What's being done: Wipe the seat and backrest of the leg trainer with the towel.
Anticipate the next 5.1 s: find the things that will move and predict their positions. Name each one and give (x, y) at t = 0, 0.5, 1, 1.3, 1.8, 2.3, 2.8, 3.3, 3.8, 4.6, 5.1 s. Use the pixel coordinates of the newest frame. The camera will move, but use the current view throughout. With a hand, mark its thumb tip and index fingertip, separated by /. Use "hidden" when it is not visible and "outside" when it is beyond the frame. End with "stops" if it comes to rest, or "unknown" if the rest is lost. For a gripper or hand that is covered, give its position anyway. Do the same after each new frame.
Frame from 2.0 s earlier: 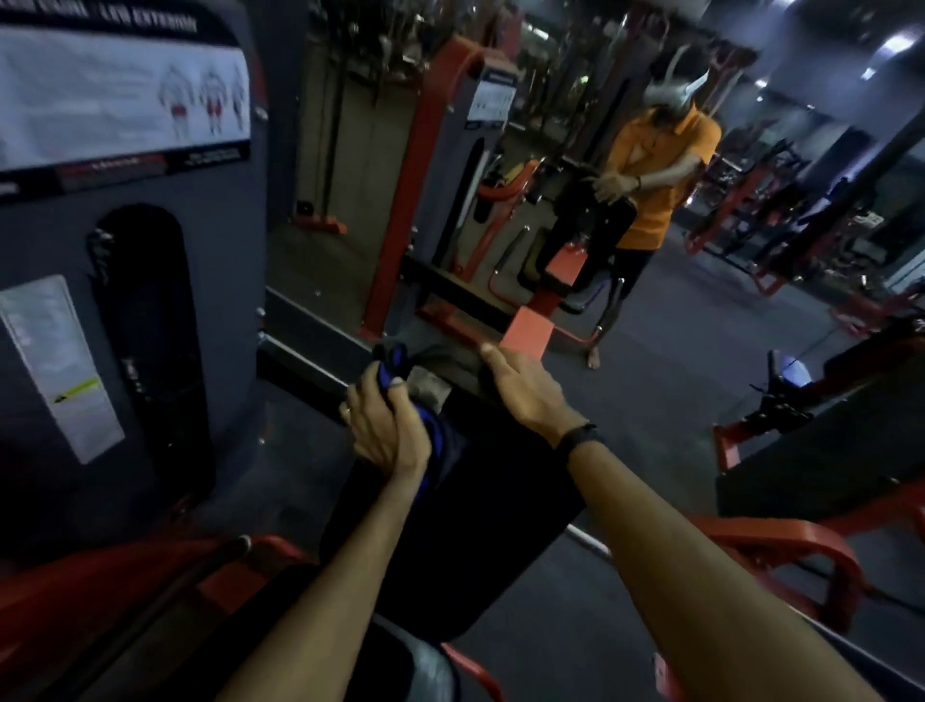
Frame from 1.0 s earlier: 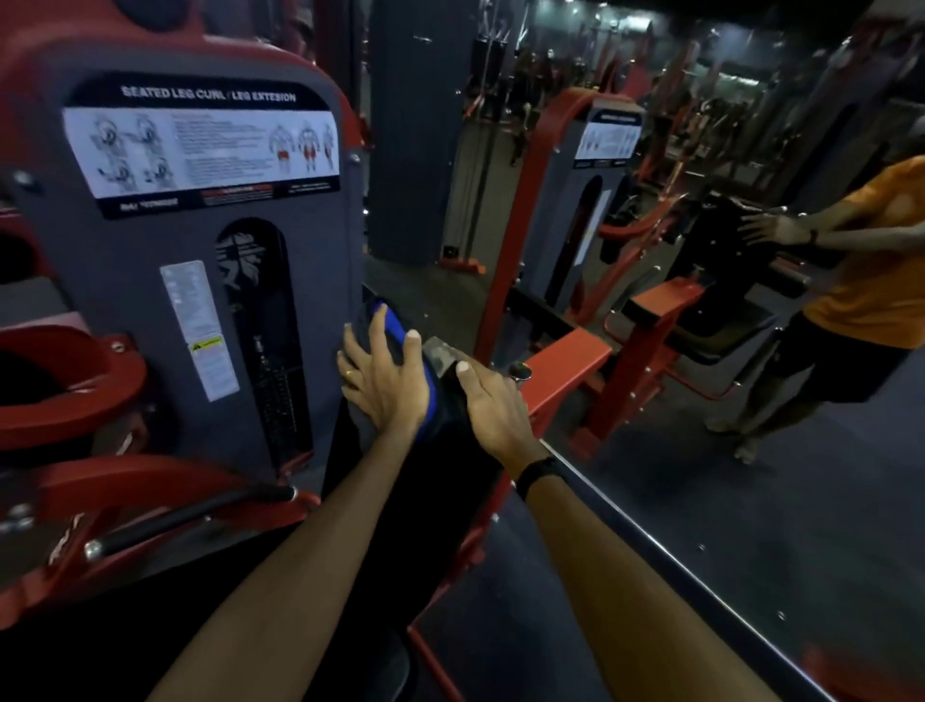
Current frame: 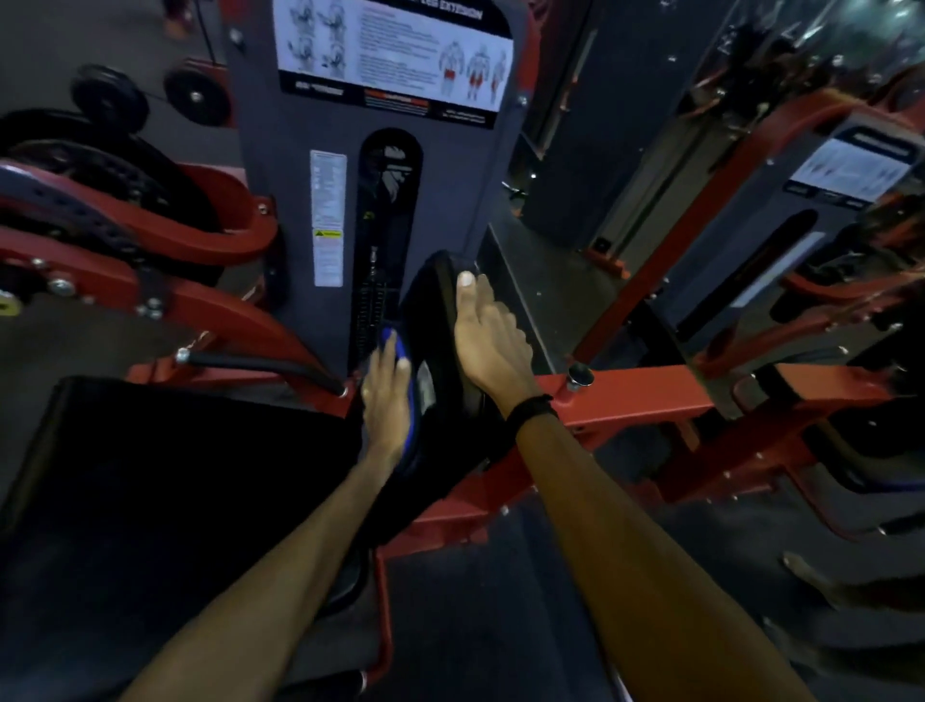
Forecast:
dark grey and blue towel: (406, 394) (405, 371) (432, 351) (398, 400) (417, 318) (418, 306) (406, 360) (395, 406) (408, 358) (377, 420) (388, 366)
left hand: (407, 350)/(392, 333) (405, 324)/(398, 312) (430, 298)/(431, 269) (384, 361)/(383, 351) (406, 285)/(397, 278) (413, 272)/(408, 255) (443, 332)/(433, 285) (402, 393)/(389, 366) (394, 321)/(390, 305) (368, 398)/(359, 394) (412, 340)/(404, 299)
right hand: (468, 274)/(485, 272) (469, 274)/(476, 272) (460, 286)/(469, 273) (459, 281)/(473, 269) (461, 280)/(471, 269) (458, 277)/(471, 266) (455, 281)/(468, 268) (458, 285)/(478, 266) (410, 310)/(437, 259) (415, 305)/(429, 265) (412, 311)/(425, 268)

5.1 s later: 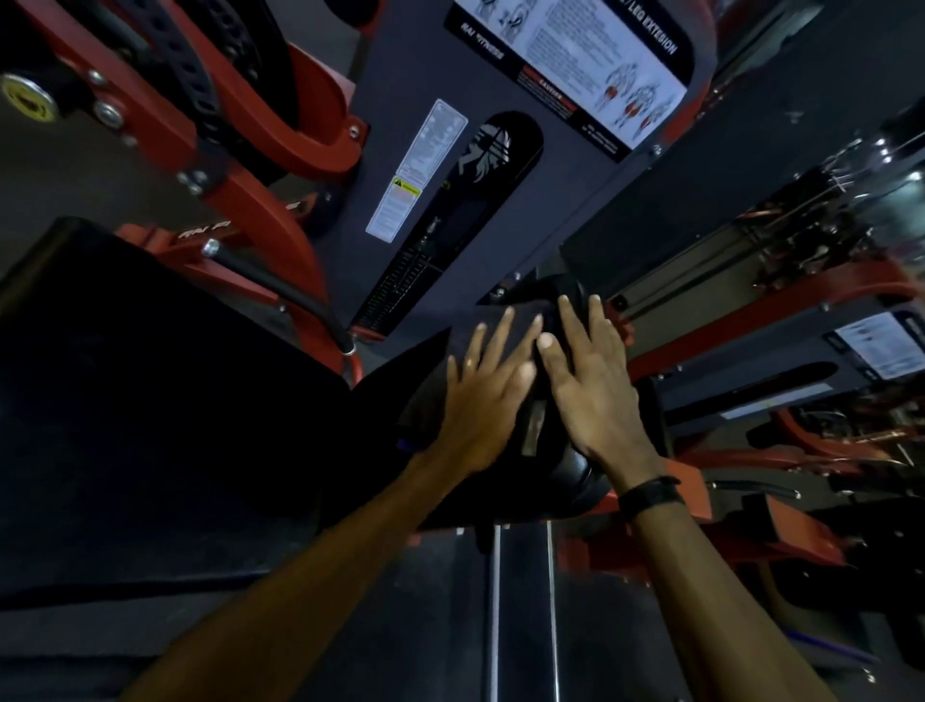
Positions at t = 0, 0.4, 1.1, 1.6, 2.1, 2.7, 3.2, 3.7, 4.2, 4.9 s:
dark grey and blue towel: (484, 376) (393, 361) (360, 372) (374, 395) (363, 450) (416, 429) (412, 377) (501, 324) (504, 407) (441, 419)
left hand: (527, 363)/(530, 314) (402, 354)/(393, 356) (361, 378)/(354, 377) (380, 395)/(370, 374) (392, 458)/(382, 433) (432, 442)/(423, 411) (416, 377)/(410, 369) (518, 305)/(504, 287) (535, 411)/(510, 369) (462, 416)/(440, 392)
right hand: (544, 334)/(566, 292) (555, 326)/(570, 287) (551, 338)/(564, 286) (553, 338)/(562, 286) (551, 342)/(562, 291) (559, 340)/(570, 291) (578, 318)/(580, 292) (592, 315)/(589, 291) (599, 312)/(587, 293) (599, 312)/(585, 293)

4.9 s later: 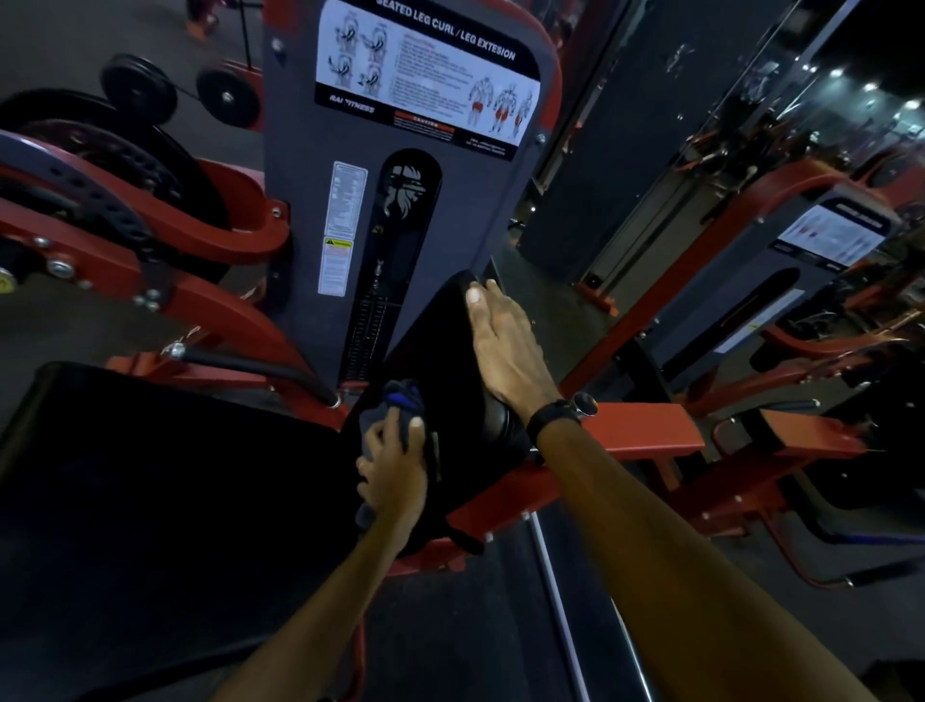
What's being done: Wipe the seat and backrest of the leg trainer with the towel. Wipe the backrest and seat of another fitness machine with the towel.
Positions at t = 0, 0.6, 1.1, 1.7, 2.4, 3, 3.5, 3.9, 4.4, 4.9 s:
dark grey and blue towel: (396, 427) (401, 399) (463, 335) (491, 364) (384, 300) (447, 347) (465, 496) outside hidden hidden
left hand: (410, 418)/(391, 405) (404, 393)/(400, 387) (497, 326)/(486, 289) (524, 381)/(528, 351) (350, 134)/(433, 220) (447, 290)/(458, 232) (505, 317)/(509, 321) (218, 495)/(211, 479) outside unknown
right hand: (476, 290)/(473, 279) (483, 280)/(475, 282) (538, 286)/(561, 261) (586, 221)/(570, 223) (450, 254)/(456, 230) (513, 274)/(546, 259) (579, 447)/(623, 433) outside unknown

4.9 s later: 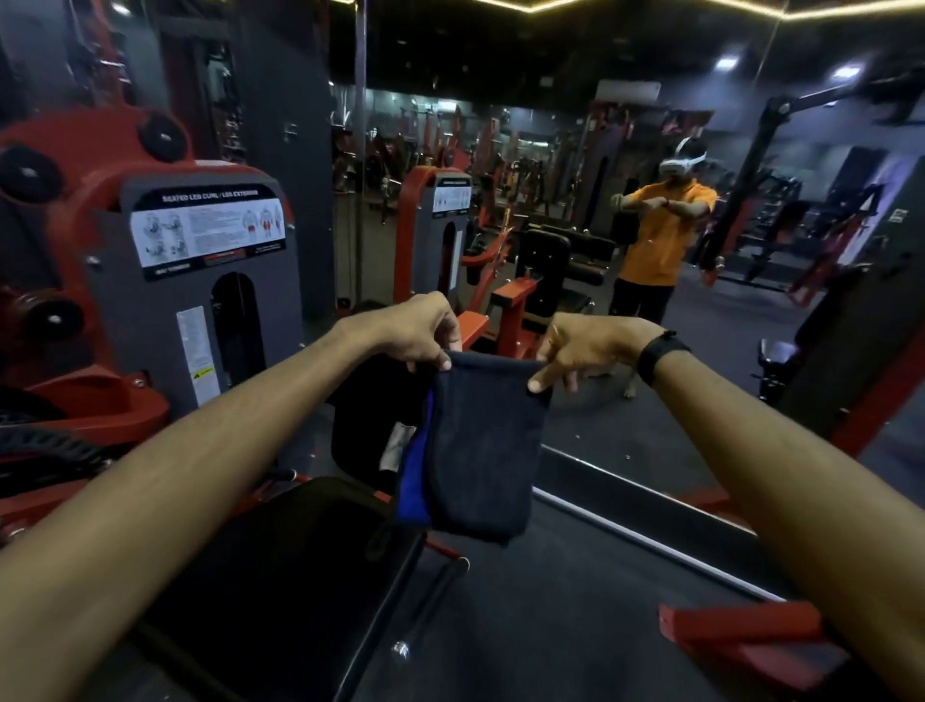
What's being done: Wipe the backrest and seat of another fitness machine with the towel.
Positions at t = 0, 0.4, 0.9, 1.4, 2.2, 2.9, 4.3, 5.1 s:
dark grey and blue towel: (477, 446) (543, 409) (579, 504) (458, 554) hidden hidden hidden hidden
left hand: (445, 368)/(450, 361) (494, 362)/(501, 351) (530, 450)/(535, 432) (368, 485)/(385, 463) unknown
right hand: (531, 392)/(552, 390) (599, 387)/(626, 386) (638, 458)/(657, 459) (542, 484)/(526, 458) unknown

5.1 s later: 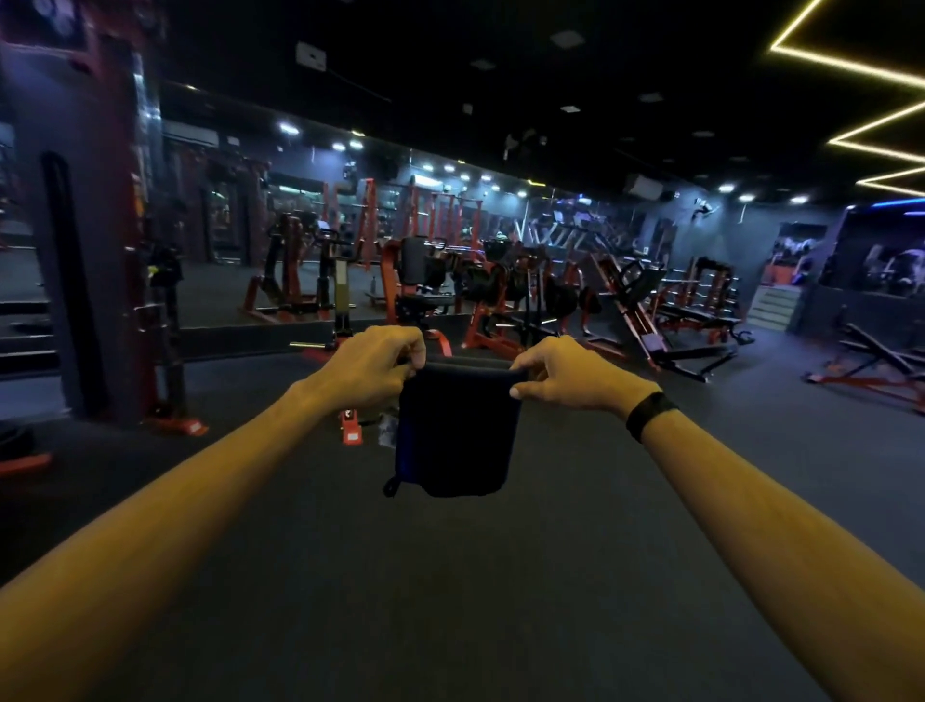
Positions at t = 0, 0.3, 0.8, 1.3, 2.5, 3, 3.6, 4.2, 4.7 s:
dark grey and blue towel: (457, 428) (459, 397) (457, 309) (442, 290) (446, 281) (429, 264) (422, 261) (432, 255) (428, 242)
left hand: (405, 372)/(415, 367) (424, 349)/(436, 352) (441, 285)/(448, 286) (428, 276)/(435, 271) (435, 269)/(436, 265) (420, 251)/(420, 246) (416, 259)/(415, 254) (427, 246)/(426, 250) (426, 235)/(428, 233)
right hand: (510, 390)/(507, 381) (497, 360)/(497, 360) (484, 292)/(482, 290) (459, 279)/(462, 278) (456, 270)/(456, 267) (439, 254)/(440, 251) (429, 258)/(429, 256) (431, 248)/(432, 250) (429, 242)/(434, 239)

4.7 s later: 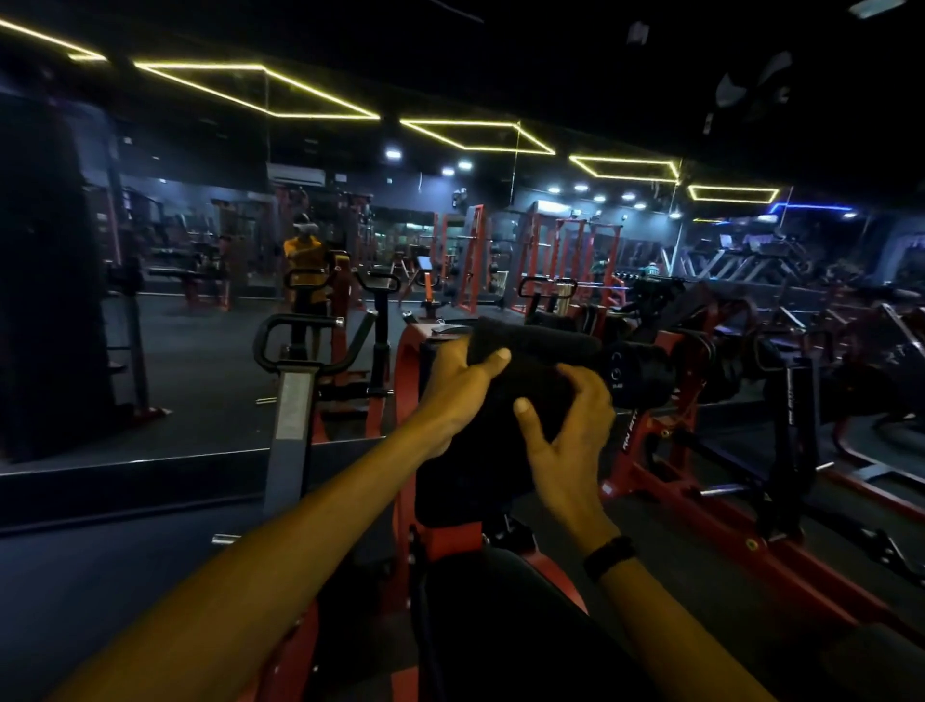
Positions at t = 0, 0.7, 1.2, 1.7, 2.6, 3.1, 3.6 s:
dark grey and blue towel: (513, 398) (470, 356) (470, 354) (489, 359) (497, 361) (505, 374) (506, 373)
left hand: (503, 352)/(513, 339) (439, 324)/(433, 314) (408, 306)/(427, 316) (419, 316)/(426, 313) (441, 322)/(451, 315) (447, 326)/(463, 331) (450, 332)/(463, 332)
right hand: (521, 401)/(550, 370) (480, 323)/(513, 309) (465, 324)/(471, 331) (473, 315)/(469, 330) (490, 320)/(485, 324) (528, 332)/(515, 335) (532, 333)/(518, 335)

